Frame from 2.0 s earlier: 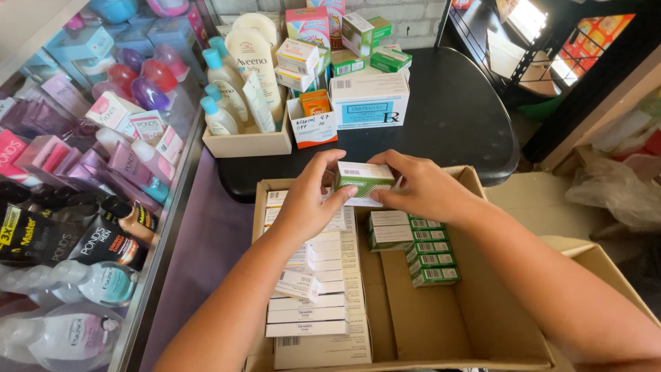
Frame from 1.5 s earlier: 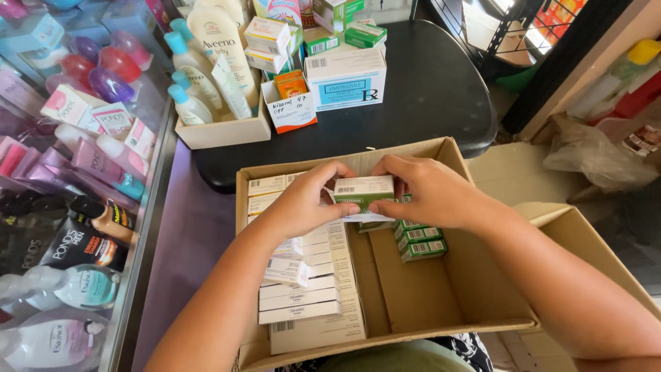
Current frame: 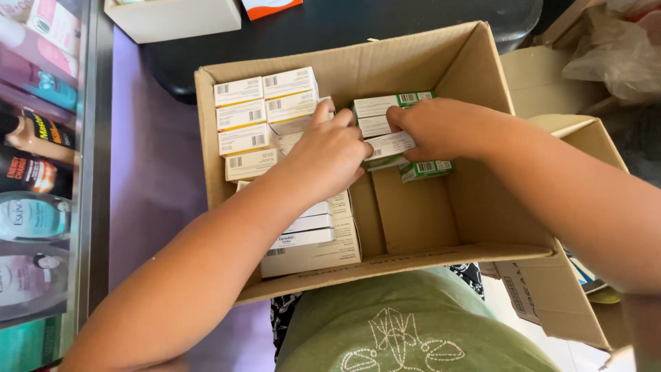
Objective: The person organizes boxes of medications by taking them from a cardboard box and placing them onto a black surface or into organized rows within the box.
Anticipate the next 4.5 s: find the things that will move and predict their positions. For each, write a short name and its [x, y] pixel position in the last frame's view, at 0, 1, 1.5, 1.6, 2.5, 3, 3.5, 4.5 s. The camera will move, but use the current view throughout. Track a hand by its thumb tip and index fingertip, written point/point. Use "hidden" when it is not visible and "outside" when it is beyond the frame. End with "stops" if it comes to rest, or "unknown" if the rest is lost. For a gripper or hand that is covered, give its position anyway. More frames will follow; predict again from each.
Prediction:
green and white loratadine box: [388, 150] [377, 148] [373, 148] [373, 148] [365, 120] stops
left hand: [356, 170]/[356, 162] [346, 181]/[349, 172] [348, 183]/[344, 170] [347, 181]/[344, 169] [333, 126]/[335, 92] outside outside outside
right hand: [413, 157]/[404, 132] [400, 157]/[395, 129] [398, 157]/[393, 128] [399, 158]/[391, 127] [371, 97]/[377, 55] outside outside outside

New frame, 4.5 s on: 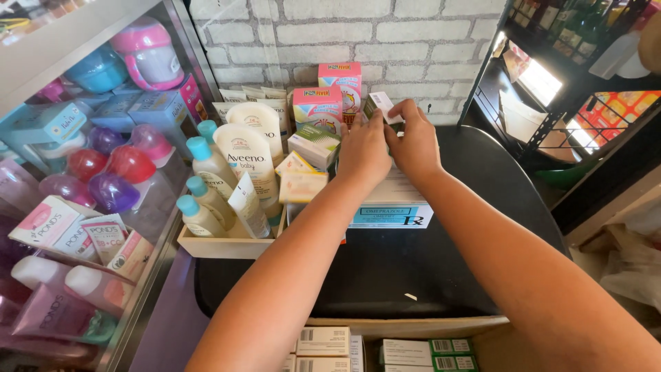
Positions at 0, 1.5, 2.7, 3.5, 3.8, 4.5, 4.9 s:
green and white loratadine box: [381, 109] [418, 219] [387, 320] [388, 321] [397, 337] [372, 323] [360, 321]
left hand: [379, 145]/[376, 111] [402, 245]/[376, 181] [358, 336]/[343, 296] [366, 344]/[345, 294] [388, 363]/[355, 309] [379, 357]/[336, 316] [362, 348]/[319, 289]
right hand: [384, 128]/[395, 114] [450, 220]/[468, 197] [412, 345]/[432, 312] [413, 345]/[431, 305] [403, 354]/[417, 301] [404, 325]/[405, 282] [379, 348]/[383, 304]

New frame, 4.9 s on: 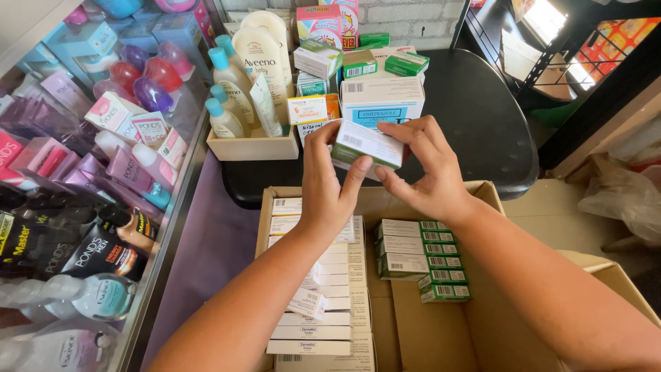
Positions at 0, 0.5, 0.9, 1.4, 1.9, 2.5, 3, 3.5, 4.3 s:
green and white loratadine box: [368, 148] [368, 146] [367, 143] [376, 152] [386, 146] [371, 152] [379, 146] [389, 137] [383, 130]
left hand: [369, 158]/[339, 124] [346, 149]/[341, 123] [353, 150]/[336, 120] [350, 150]/[350, 132] [379, 168]/[357, 134] [372, 167]/[357, 139] [363, 169]/[352, 136] [377, 166]/[344, 125] [371, 164]/[354, 113]
right hand: [381, 172]/[385, 129] [375, 164]/[389, 129] [380, 164]/[393, 124] [373, 168]/[394, 127] [407, 154]/[422, 117] [391, 162]/[382, 121] [397, 155]/[400, 123] [395, 152]/[407, 119] [379, 158]/[385, 121]

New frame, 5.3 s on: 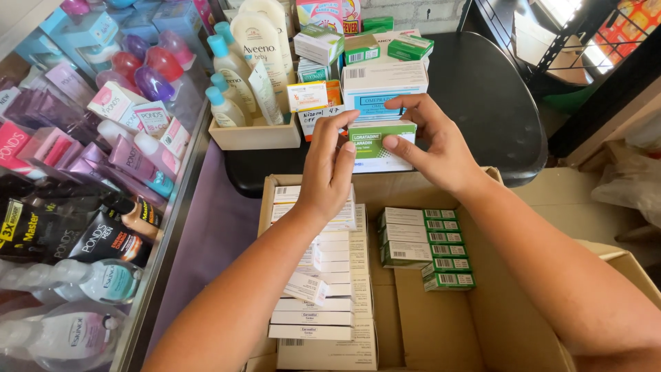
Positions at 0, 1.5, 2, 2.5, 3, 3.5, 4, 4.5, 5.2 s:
green and white loratadine box: [381, 147] [428, 260] [424, 289] [421, 278] [417, 279] stops
left hand: [352, 145]/[358, 115] [405, 268]/[407, 240] [402, 297]/[401, 277] [395, 273]/[401, 273] [397, 271]/[398, 272] [379, 296]/[380, 288] [383, 291]/[382, 288] [377, 294]/[373, 296] [394, 249]/[408, 243]
right hand: [387, 144]/[391, 108] [447, 272]/[463, 257] [445, 302]/[457, 290] [445, 293]/[450, 286] [441, 301]/[435, 299] [445, 313]/[430, 300] [447, 314]/[431, 300] [441, 323]/[419, 304] [442, 280]/[417, 261]

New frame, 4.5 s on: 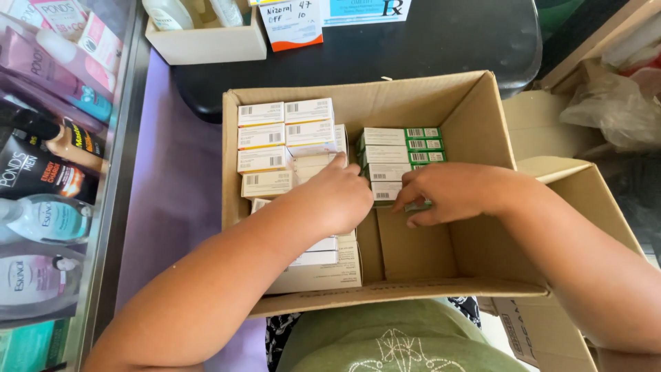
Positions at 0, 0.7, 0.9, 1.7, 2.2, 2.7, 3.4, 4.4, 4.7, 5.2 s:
slim green medicine box: hidden outside outside outside outside outside outside outside outside [389, 15]
left hand: [349, 206]/[345, 209] [369, 145]/[385, 138] [379, 114]/[391, 89] outside outside outside outside outside outside [359, 32]/outside
right hand: [413, 227]/[392, 212] [421, 174]/[394, 158] [430, 134]/[397, 115] outside outside outside outside outside outside [428, 34]/outside

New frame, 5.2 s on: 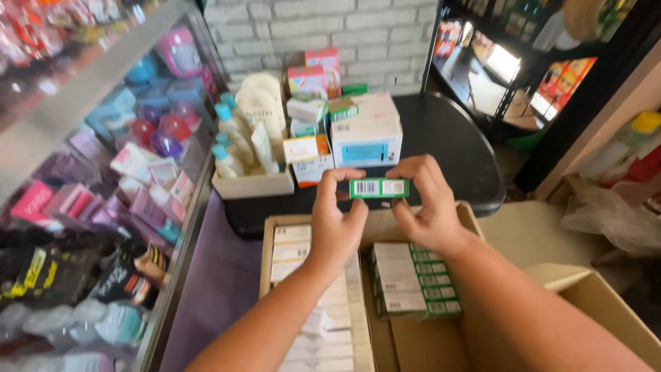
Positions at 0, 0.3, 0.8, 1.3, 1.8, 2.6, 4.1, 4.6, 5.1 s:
slim green medicine box: [378, 188] [374, 192] [371, 189] [369, 187] [372, 182] [371, 173] [368, 185] [377, 207] [416, 245]
left hand: [360, 198]/[357, 178] [354, 202]/[356, 180] [351, 198]/[355, 177] [349, 196]/[351, 173] [361, 197]/[356, 173] [361, 191]/[348, 161] [362, 196]/[361, 175] [363, 220]/[363, 199] [402, 253]/[393, 222]
right hand: [403, 199]/[396, 176] [397, 203]/[393, 180] [378, 198]/[376, 176] [377, 198]/[373, 174] [383, 194]/[384, 171] [383, 180]/[389, 157] [377, 196]/[372, 174] [382, 220]/[375, 201] [430, 250]/[427, 231]

